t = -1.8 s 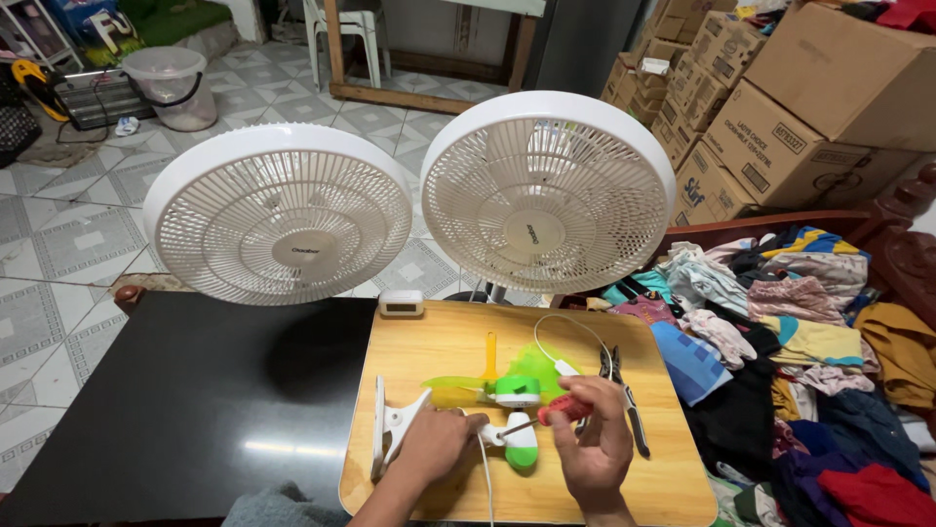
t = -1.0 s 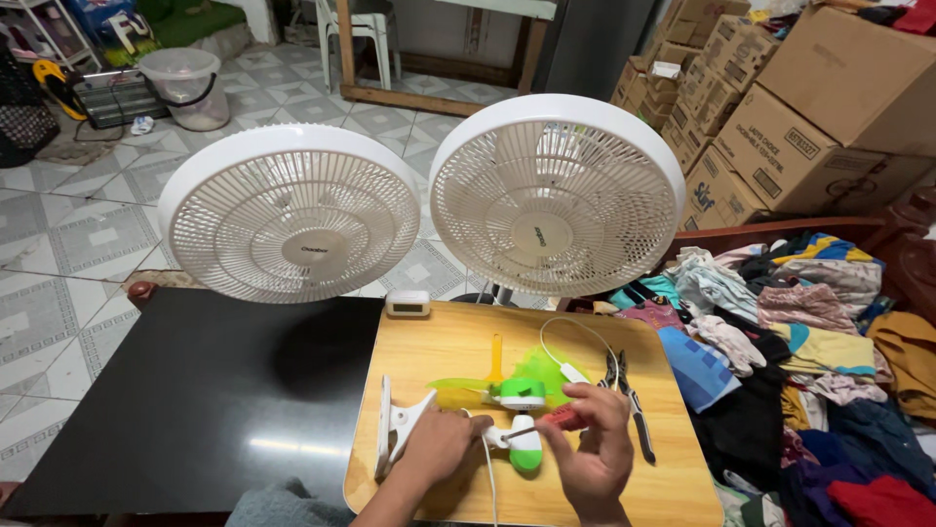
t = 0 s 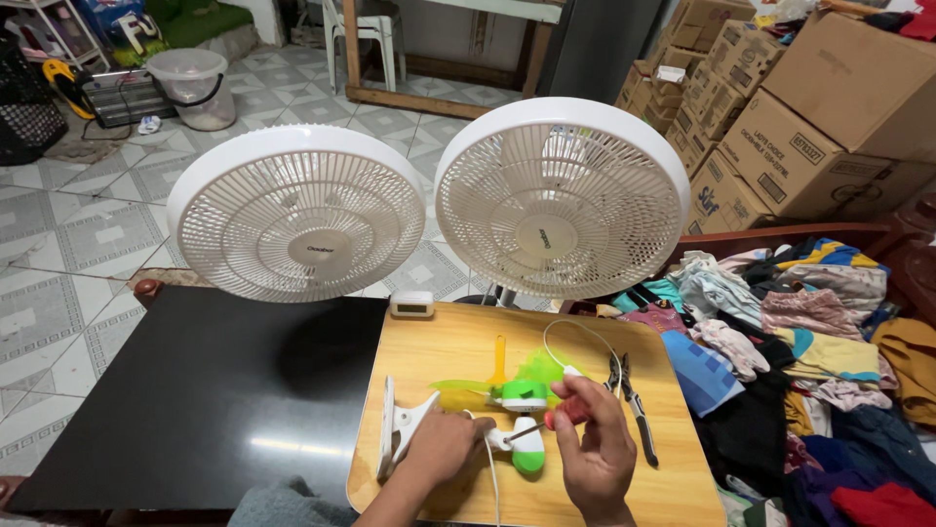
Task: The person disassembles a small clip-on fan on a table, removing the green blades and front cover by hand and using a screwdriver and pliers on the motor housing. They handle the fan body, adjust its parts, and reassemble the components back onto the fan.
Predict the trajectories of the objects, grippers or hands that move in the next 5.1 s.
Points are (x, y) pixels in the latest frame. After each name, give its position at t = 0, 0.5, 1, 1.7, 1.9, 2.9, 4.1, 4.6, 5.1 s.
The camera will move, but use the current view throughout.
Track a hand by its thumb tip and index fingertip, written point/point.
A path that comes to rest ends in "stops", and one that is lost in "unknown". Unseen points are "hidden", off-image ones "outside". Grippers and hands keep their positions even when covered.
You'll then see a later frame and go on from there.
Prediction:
red-handled screwdriver: (563, 416) (568, 415) (558, 421) (550, 409) (554, 399) (553, 403) (544, 400) (546, 406) (551, 405)
green and white fan motor body: (526, 427) (525, 427) (525, 427) (525, 435) (526, 439) stops
left hand: (484, 445)/(487, 429) (483, 445)/(487, 427) (482, 444)/(485, 430) (503, 428)/(520, 387) (540, 428)/(554, 404) (553, 423)/(560, 386) (555, 421)/(557, 382) (556, 429)/(551, 404) (553, 422)/(566, 385)
right hand: (556, 422)/(577, 386) (558, 420)/(593, 385) (547, 424)/(574, 394) (537, 412)/(560, 376) (547, 411)/(566, 369) (539, 415)/(568, 373) (529, 419)/(559, 386) (539, 418)/(557, 389) (541, 416)/(563, 384)

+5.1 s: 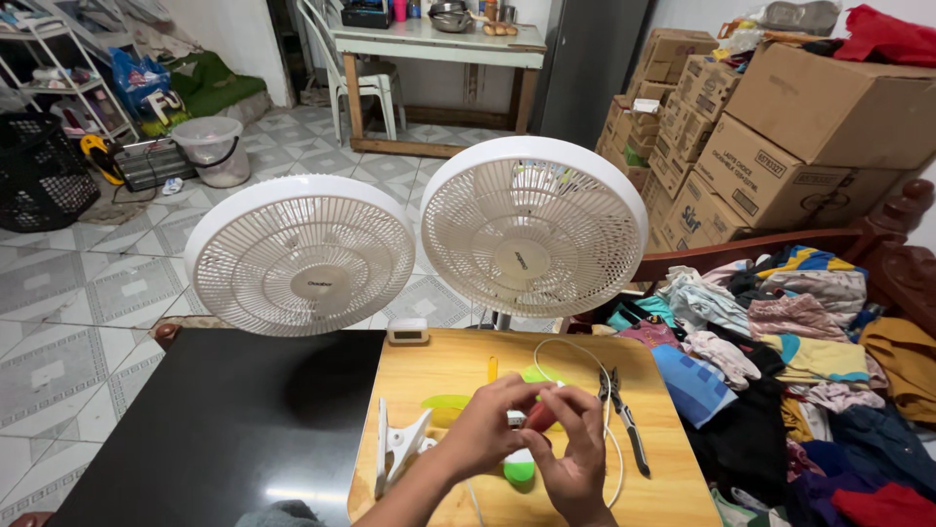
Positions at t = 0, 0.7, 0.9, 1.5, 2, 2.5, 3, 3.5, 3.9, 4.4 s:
red-handled screwdriver: (537, 419) (542, 418) (542, 418) (547, 419) (538, 411) (542, 417) (551, 418) (549, 415) (556, 461) (547, 493)
green and white fan motor body: (518, 457) (518, 457) (517, 454) (518, 454) (517, 452) (517, 455) (516, 442) stops
left hand: (541, 436)/(552, 400) (542, 434)/(555, 384) (538, 436)/(549, 366) (535, 439)/(546, 367) (533, 432)/(547, 369) (540, 439)/(554, 388) (486, 459)/(493, 428) (471, 459)/(480, 442) (466, 451)/(477, 440) (468, 450)/(473, 445)
right hand: (528, 430)/(544, 396) (532, 424)/(552, 387) (540, 432)/(551, 389) (530, 431)/(564, 380) (534, 429)/(553, 392) (535, 429)/(562, 383) (534, 428)/(569, 383) (540, 428)/(545, 393) (546, 472)/(533, 463) (548, 505)/(533, 490)

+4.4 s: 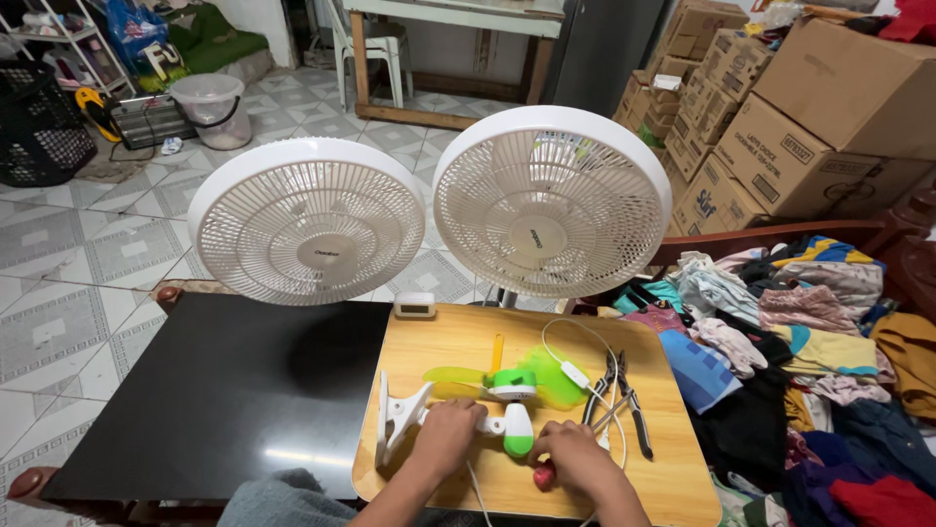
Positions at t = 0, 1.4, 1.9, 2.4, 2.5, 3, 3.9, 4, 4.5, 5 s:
red-handled screwdriver: (548, 470) (585, 440) (585, 440) (555, 466) (549, 469) (573, 406) (566, 396) (566, 395) (553, 393) (554, 395)
left hand: (471, 426)/(476, 421) (480, 426)/(485, 417) (479, 431)/(486, 420) (478, 447)/(492, 419) (470, 446)/(483, 415) (465, 435)/(477, 416) (487, 440)/(503, 425) (486, 440)/(504, 425) (477, 447)/(489, 416) (478, 448)/(492, 423)
right hand: (547, 482)/(534, 467) (513, 457)/(503, 421) (515, 456)/(501, 419) (558, 475)/(551, 454) (550, 470)/(545, 455) (581, 420)/(574, 393) (561, 405)/(581, 369) (561, 407)/(581, 369) (540, 410)/(575, 372) (545, 400)/(566, 367)

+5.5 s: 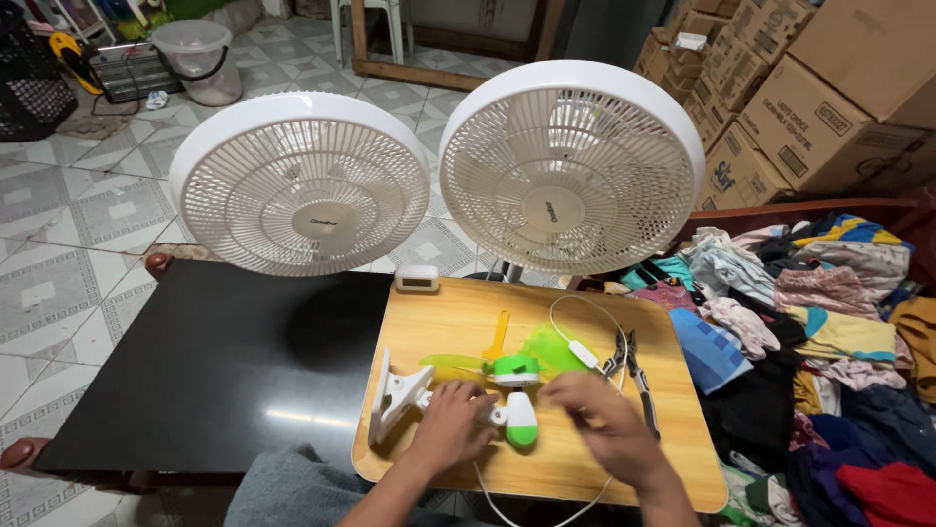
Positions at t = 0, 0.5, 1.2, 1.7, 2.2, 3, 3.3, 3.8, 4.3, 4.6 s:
red-handled screwdriver: (588, 410) (576, 420) (556, 439) stops
green and white fan motor body: (519, 404) (517, 395) (522, 400) (528, 400) (531, 397) (539, 391) (542, 386) (544, 386) (571, 383) (578, 376)
left hand: (488, 431)/(494, 399) (493, 416)/(493, 393) (498, 421)/(498, 403) (499, 425)/(505, 406) (498, 420)/(505, 399) (509, 424)/(513, 402) (511, 424)/(513, 399) (514, 421)/(519, 398) (503, 397)/(507, 376) (509, 409)/(517, 386)
right hand: (571, 415)/(555, 400) (542, 463)/(540, 455) (514, 417)/(557, 368) (519, 421)/(561, 363) (521, 416)/(567, 358) (531, 410)/(554, 355) (534, 406)/(558, 357) (535, 404)/(556, 361) (563, 399)/(589, 357) (578, 391)/(595, 358)

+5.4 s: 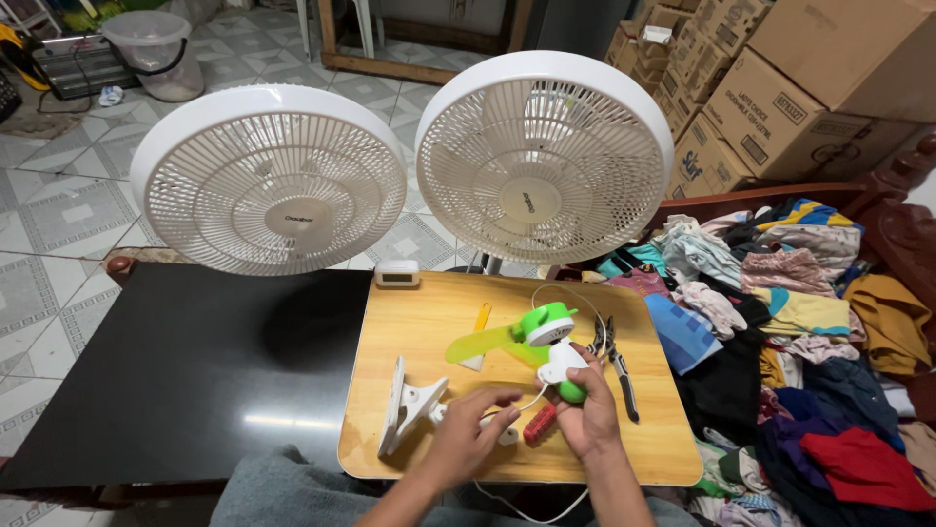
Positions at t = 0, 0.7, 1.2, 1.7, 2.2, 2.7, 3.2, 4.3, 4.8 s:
green and white fan motor body: (562, 359) (564, 365) (564, 368) (589, 359) (587, 353) (580, 347) (511, 385) (446, 392) (443, 392)
white fan clip base with arm: (418, 405) (418, 405) (418, 405) (441, 411) (430, 414) (386, 407) stops
white power cord with switch and plug: (529, 404) (537, 410) (539, 413) (501, 415) (501, 415) (501, 415) (501, 415) (554, 342) (555, 341)
left hand: (513, 414)/(516, 399) (529, 419)/(540, 420) (533, 423)/(549, 429) (459, 379)/(458, 364) (434, 389)/(431, 365) (465, 398)/(466, 372) (485, 407)/(484, 367) (439, 377)/(459, 372) (430, 371)/(462, 382)
right hand: (573, 373)/(572, 346) (576, 385)/(569, 348) (575, 385)/(573, 351) (595, 374)/(601, 343) (596, 369)/(597, 342) (586, 365)/(581, 338) (501, 417)/(513, 361) (474, 432)/(483, 399) (506, 421)/(504, 410)

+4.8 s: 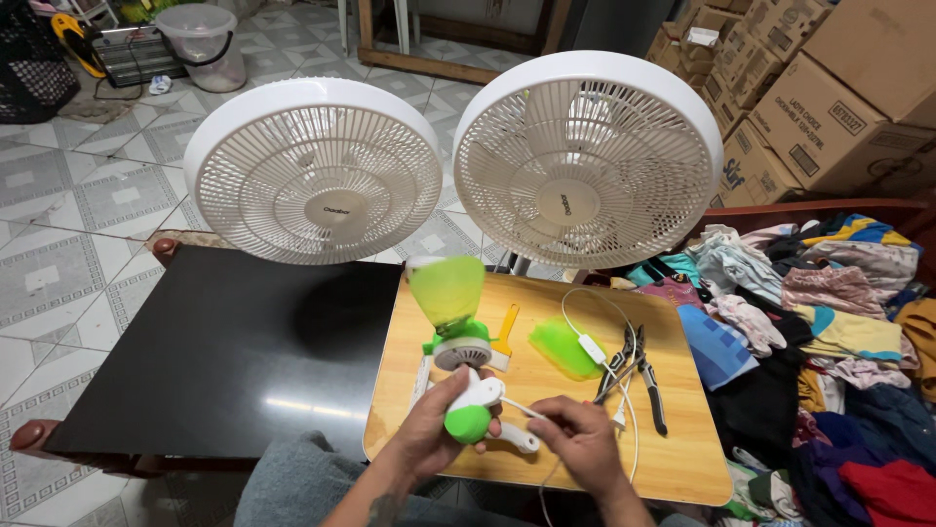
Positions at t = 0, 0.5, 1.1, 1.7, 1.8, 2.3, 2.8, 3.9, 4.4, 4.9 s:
green and white fan motor body: (469, 391) (417, 350) (477, 388) (480, 396) (482, 401) (487, 404) (488, 405) (505, 389) (508, 392) (510, 398)
white power cord with switch and plug: (591, 348) (594, 349) (595, 349) (593, 349) (594, 349) (622, 358) (666, 324) (569, 383) stops
left hand: (458, 369)/(489, 382) (431, 348)/(437, 336) (475, 372)/(489, 388) (472, 376)/(500, 393) (476, 381)/(499, 397) (491, 390)/(500, 402) (491, 390)/(504, 403) (506, 387)/(523, 386) (499, 367)/(519, 375) (505, 367)/(544, 388)
right hand: (531, 425)/(529, 413) (670, 373)/(674, 364) (517, 438)/(492, 394) (609, 398)/(618, 390) (615, 401)/(622, 391) (667, 374)/(663, 377) (681, 354)/(692, 352) (520, 409)/(523, 436) (504, 414)/(509, 420) (506, 426)/(519, 426)

